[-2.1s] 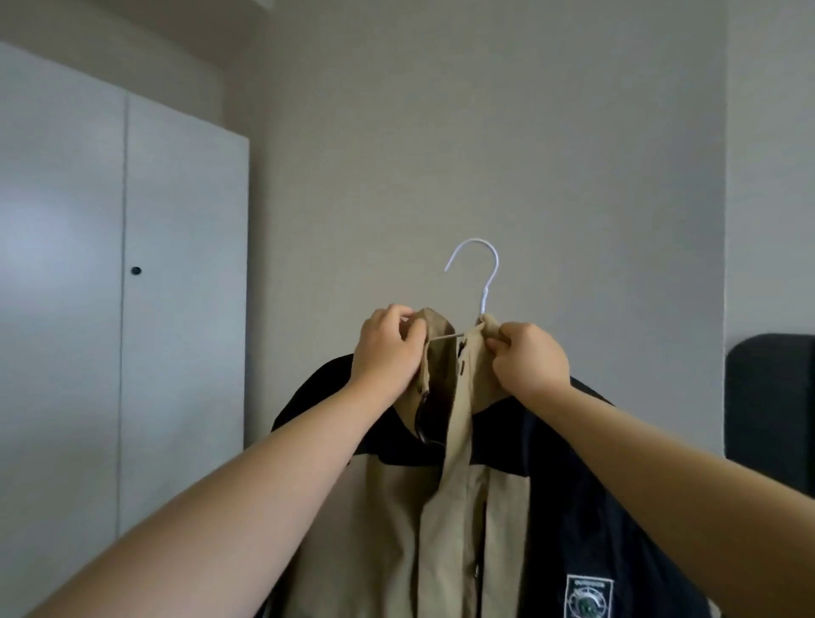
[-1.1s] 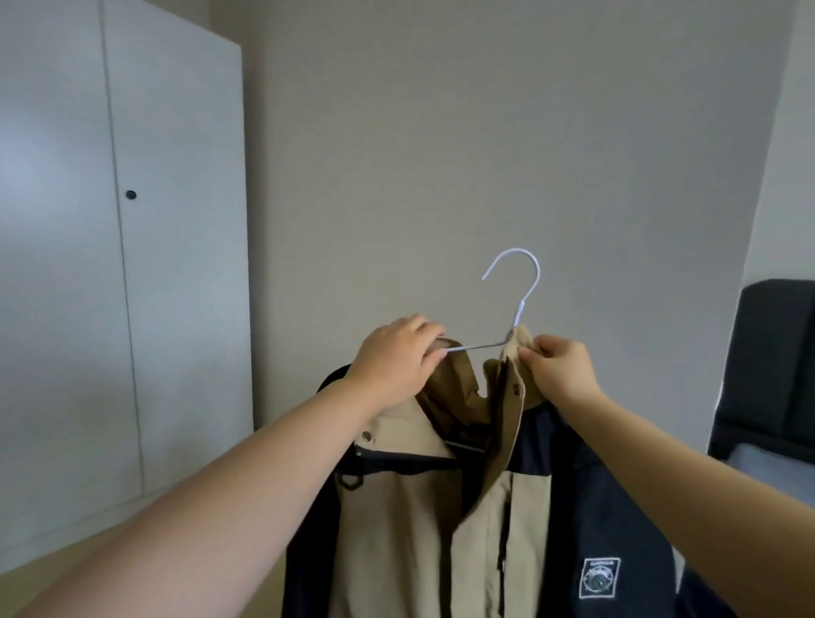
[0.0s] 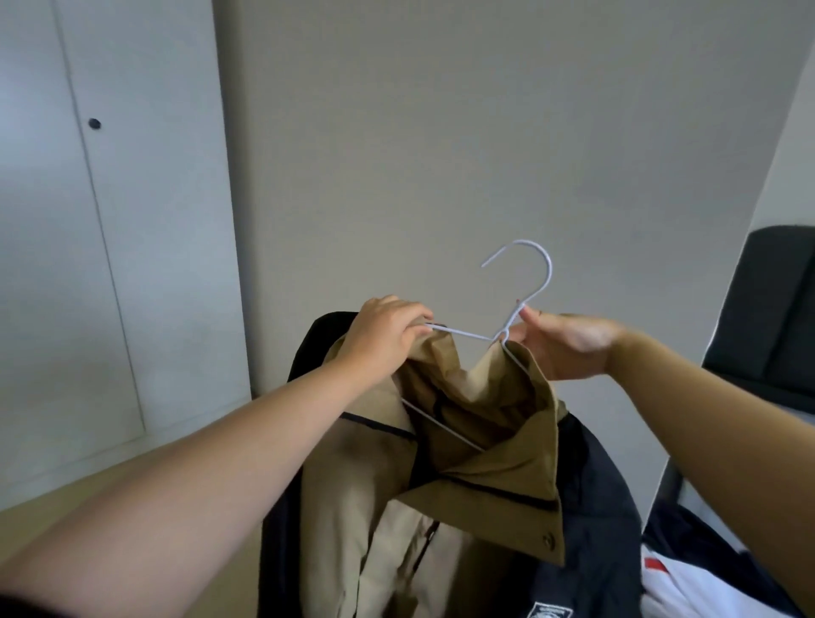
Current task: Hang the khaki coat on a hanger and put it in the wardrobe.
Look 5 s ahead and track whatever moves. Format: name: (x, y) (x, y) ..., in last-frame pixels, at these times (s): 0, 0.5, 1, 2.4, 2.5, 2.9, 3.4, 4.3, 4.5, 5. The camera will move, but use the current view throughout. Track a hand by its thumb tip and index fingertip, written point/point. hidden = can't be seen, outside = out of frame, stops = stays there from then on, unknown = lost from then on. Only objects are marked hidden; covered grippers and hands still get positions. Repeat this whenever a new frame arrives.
khaki and black coat: (439, 503) (439, 497) (432, 502) (450, 507) (450, 506) (435, 514) (434, 517) (469, 510) (486, 518) (476, 526)
white wire hanger: (504, 331) (496, 317) (497, 317) (472, 301) (475, 303) (471, 310) (469, 312) (494, 314) (510, 313) (513, 326)
left hand: (428, 321)/(426, 314) (422, 321)/(406, 327) (420, 323)/(407, 326) (413, 319)/(401, 327) (415, 321)/(400, 335) (408, 324)/(397, 338) (404, 323)/(394, 334) (401, 334)/(385, 336) (404, 345)/(380, 351) (392, 334)/(389, 332)
right hand: (509, 308)/(495, 363) (556, 317)/(546, 329) (517, 357)/(516, 340) (539, 321)/(529, 356) (540, 311)/(529, 340) (530, 332)/(521, 353) (549, 342)/(542, 337) (535, 334)/(541, 349) (551, 334)/(556, 346) (549, 350)/(548, 362)

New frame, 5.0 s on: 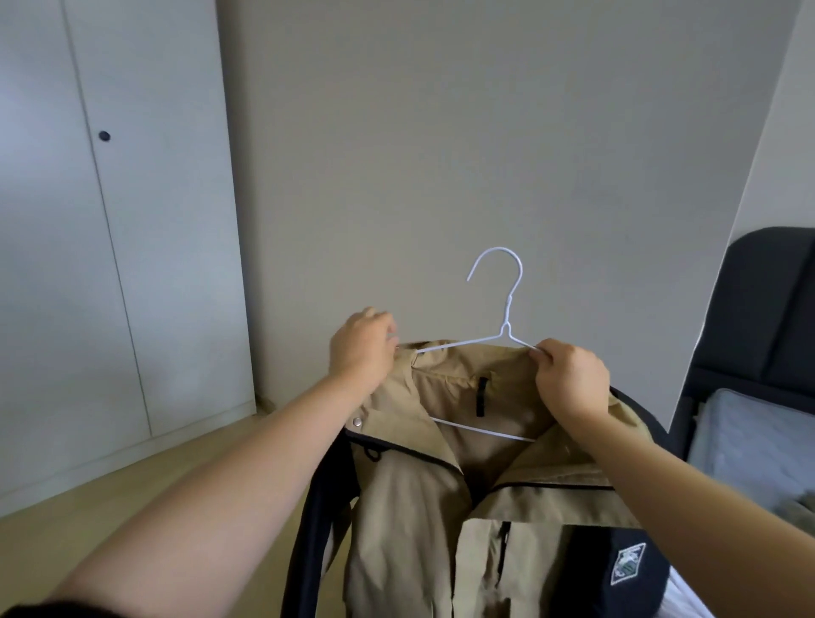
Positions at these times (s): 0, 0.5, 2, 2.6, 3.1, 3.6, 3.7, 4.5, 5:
khaki and black coat: (471, 516) (465, 524) (481, 552) (480, 548) (452, 510) (490, 497) (495, 497) (508, 528) (525, 502)
white wire hanger: (506, 326) (508, 324) (563, 416) (558, 413) (506, 330) (536, 312) (541, 315) (546, 335) (568, 306)
left hand: (391, 334)/(388, 332) (416, 360)/(397, 366) (463, 363)/(445, 367) (461, 368)/(434, 374) (423, 352)/(398, 364) (437, 309)/(436, 332) (449, 334)/(424, 346) (463, 334)/(442, 353) (462, 331)/(445, 344)
right hand: (540, 348)/(540, 360) (540, 348)/(541, 365) (493, 368)/(487, 395) (535, 344)/(575, 379) (523, 385)/(542, 378) (577, 337)/(579, 354) (581, 340)/(584, 356) (589, 365)/(590, 382) (617, 332)/(618, 352)

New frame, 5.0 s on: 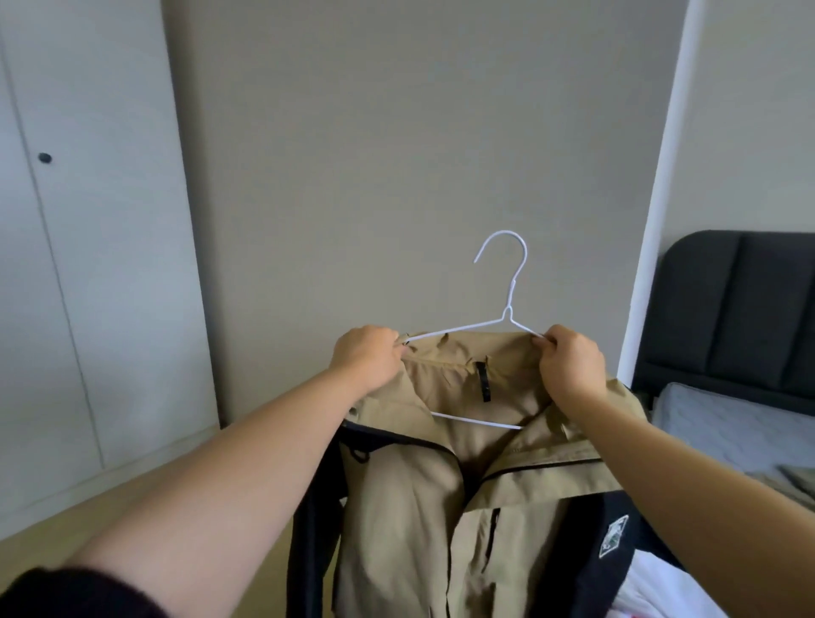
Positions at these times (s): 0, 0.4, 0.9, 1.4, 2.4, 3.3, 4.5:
khaki and black coat: (465, 503) (536, 444) (781, 478) outside outside outside outside
white wire hanger: (508, 311) (632, 176) outside (780, 451) (702, 565) stops
left hand: (403, 340)/(386, 354) (455, 231)/(443, 243) (603, 177)/(600, 182) (608, 459)/(604, 449) outside outside outside
right hand: (545, 334)/(547, 352) (679, 219)/(666, 239) outside outside outside outside outside

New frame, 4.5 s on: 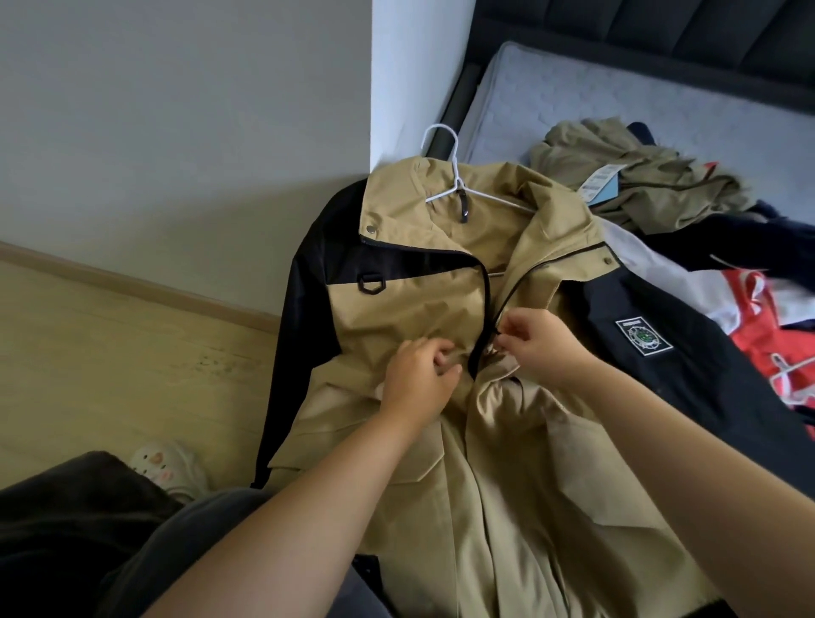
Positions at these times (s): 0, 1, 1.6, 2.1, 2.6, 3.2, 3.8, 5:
khaki and black coat: (490, 401) (504, 426) (500, 419) (504, 434) (505, 445) (494, 438) (498, 445) (458, 396)
left hand: (458, 363)/(454, 343) (476, 362)/(441, 357) (465, 374)/(441, 369) (482, 333)/(471, 305) (479, 351)/(464, 347) (420, 372)/(415, 369) (459, 314)/(445, 329) (431, 331)/(435, 334)
right hand: (500, 339)/(501, 346) (509, 283)/(497, 288) (534, 268)/(532, 267) (504, 298)/(508, 309) (524, 302)/(510, 305) (555, 229)/(544, 234) (562, 240)/(540, 245) (496, 260)/(498, 246)

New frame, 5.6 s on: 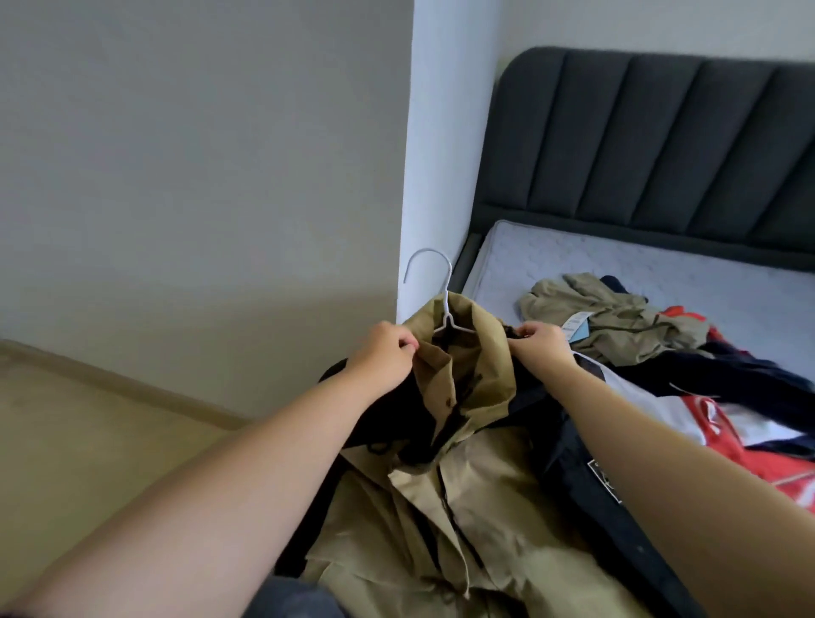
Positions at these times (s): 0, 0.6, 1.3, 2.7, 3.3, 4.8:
khaki and black coat: (471, 484) (454, 423) outside outside outside outside
white wire hanger: (447, 316) hidden hidden outside hidden outside
left hand: (409, 344)/(420, 351) (353, 203)/(334, 139) unknown
right hand: (494, 339)/(505, 347) (513, 152)/(539, 147) outside (44, 79)/(36, 50) outside outside

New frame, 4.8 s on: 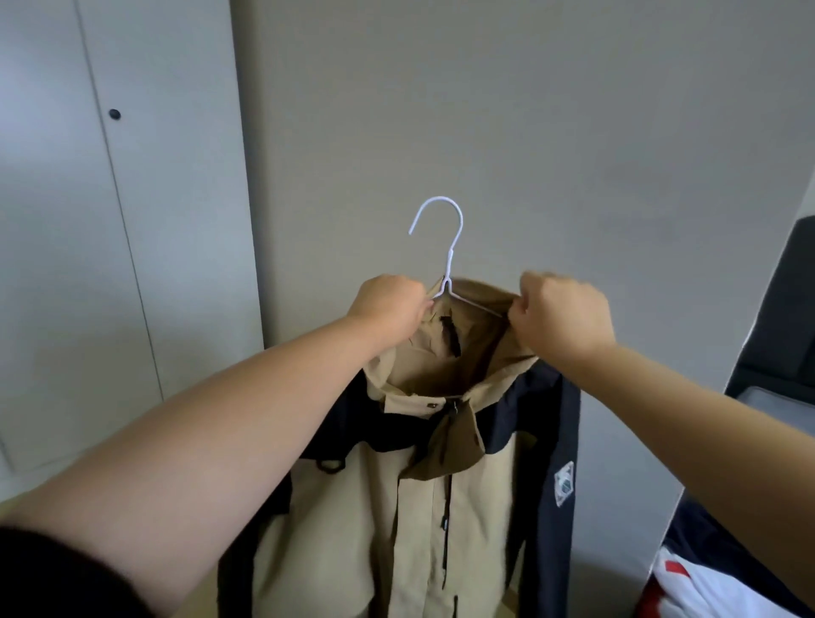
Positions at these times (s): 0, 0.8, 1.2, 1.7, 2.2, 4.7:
khaki and black coat: (420, 478) (411, 466) (427, 499) (405, 515) (361, 422) outside
white wire hanger: (447, 283) (444, 264) (452, 266) (410, 290) (357, 302) outside
white wardrobe door with black knob: (59, 223) (59, 223) (59, 223) (59, 223) (59, 223) outside
left hand: (428, 293)/(406, 303) (425, 274)/(407, 285) (431, 276)/(410, 292) (388, 302)/(372, 315) (331, 326)/(325, 323) outside
right hand: (526, 300)/(536, 307) (505, 316)/(489, 271) (519, 291)/(500, 309) (455, 338)/(485, 365) (386, 327)/(402, 329) outside

